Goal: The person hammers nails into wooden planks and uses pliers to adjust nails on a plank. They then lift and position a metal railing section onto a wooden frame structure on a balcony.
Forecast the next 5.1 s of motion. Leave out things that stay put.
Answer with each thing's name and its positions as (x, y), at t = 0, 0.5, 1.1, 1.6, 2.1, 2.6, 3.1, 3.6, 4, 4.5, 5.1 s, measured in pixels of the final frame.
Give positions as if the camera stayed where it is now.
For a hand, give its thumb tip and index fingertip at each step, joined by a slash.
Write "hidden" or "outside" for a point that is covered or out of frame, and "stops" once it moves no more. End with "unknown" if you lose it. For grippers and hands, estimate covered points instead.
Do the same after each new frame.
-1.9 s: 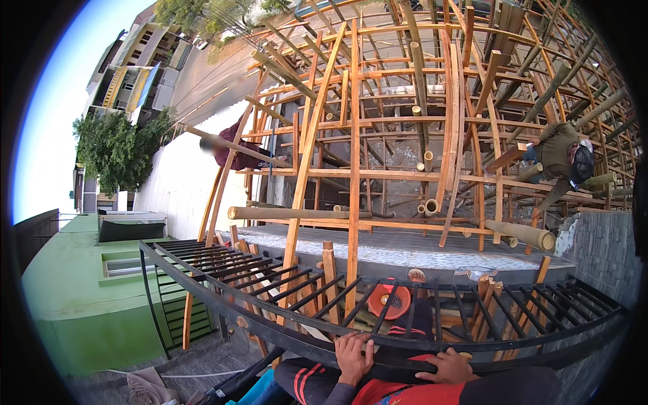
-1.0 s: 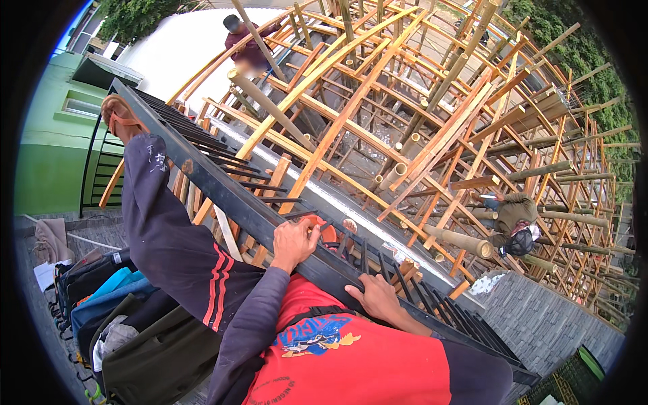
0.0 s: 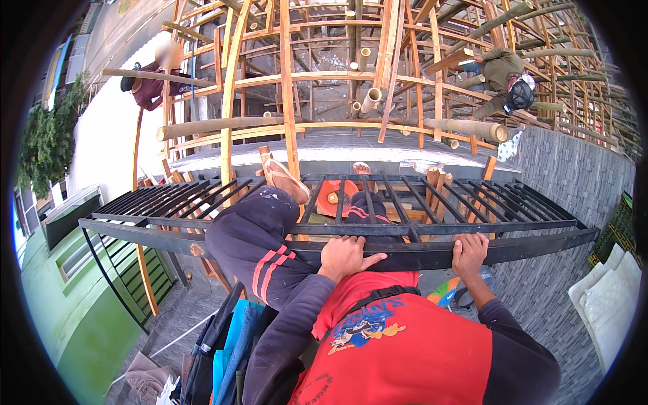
left hand: (384, 256)/(356, 248) (371, 250)/(351, 246) (362, 248)/(347, 245) (363, 250)/(349, 246) (363, 249)/(348, 246) (361, 247)/(347, 241) (361, 248)/(347, 238) (356, 249)/(344, 240) (353, 251)/(342, 241) (370, 264)/(360, 243) (365, 255)/(354, 233)
right hand: (458, 241)/(459, 241) (450, 243)/(453, 243) (446, 242)/(450, 243) (447, 244)/(451, 244) (447, 243)/(451, 243) (449, 240)/(451, 242) (448, 240)/(450, 242) (445, 242)/(448, 244) (441, 242)/(445, 244) (432, 244)/(438, 246) (432, 237)/(438, 234)

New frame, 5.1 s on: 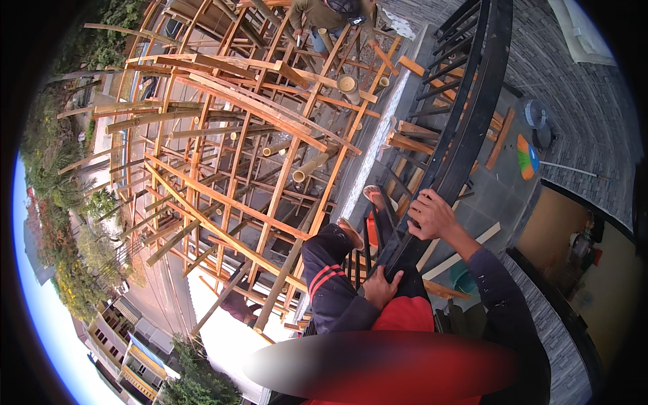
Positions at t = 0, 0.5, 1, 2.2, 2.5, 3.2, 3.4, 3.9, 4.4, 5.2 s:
left hand: (400, 272)/(383, 266) (400, 257)/(383, 253) (384, 242)/(369, 232) (386, 225)/(374, 214) (388, 229)/(375, 217) (347, 226)/(346, 221) (302, 230)/(301, 230) (285, 199)/(282, 192) (302, 215)/(291, 204) (410, 191)/(427, 169)
right hand: (412, 222)/(414, 214) (409, 216)/(440, 206) (392, 205)/(428, 200) (398, 269)/(401, 261) (395, 260)/(398, 251) (377, 244)/(377, 234) (359, 227)/(366, 218) (363, 245)/(368, 229) (377, 253)/(371, 241) (362, 262)/(355, 253)

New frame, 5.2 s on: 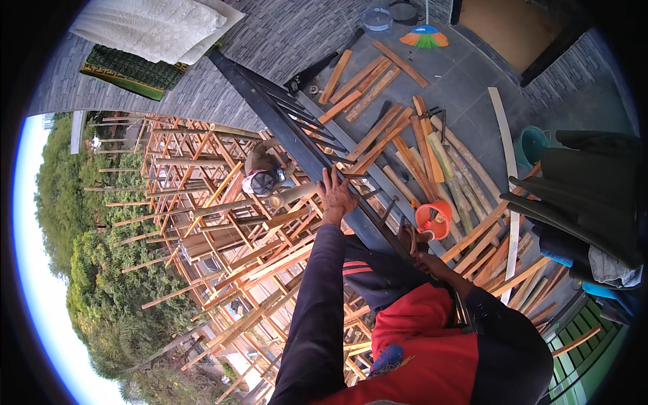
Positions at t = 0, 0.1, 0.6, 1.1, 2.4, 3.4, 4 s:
left hand: (357, 195)/(346, 174) (355, 198)/(348, 185) (347, 190)/(341, 191) (338, 190)/(332, 191) (335, 183)/(329, 185) (367, 201)/(351, 194) (373, 201)/(362, 197)
right hand: (418, 259)/(413, 259) (438, 288)/(435, 284) (445, 320)/(446, 320) (436, 318)/(437, 322) (431, 319)/(435, 321) (423, 267)/(418, 279) (435, 276)/(432, 290)

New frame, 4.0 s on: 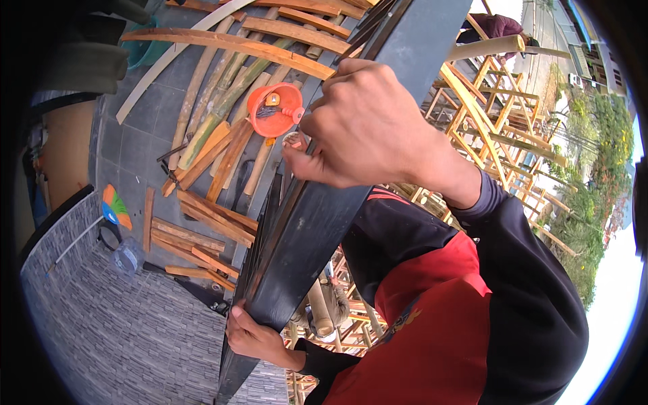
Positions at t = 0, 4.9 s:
left hand: (229, 312)/(243, 305) (259, 229)/(260, 219)
right hand: (292, 154)/(338, 131) (342, 185)/(323, 145)

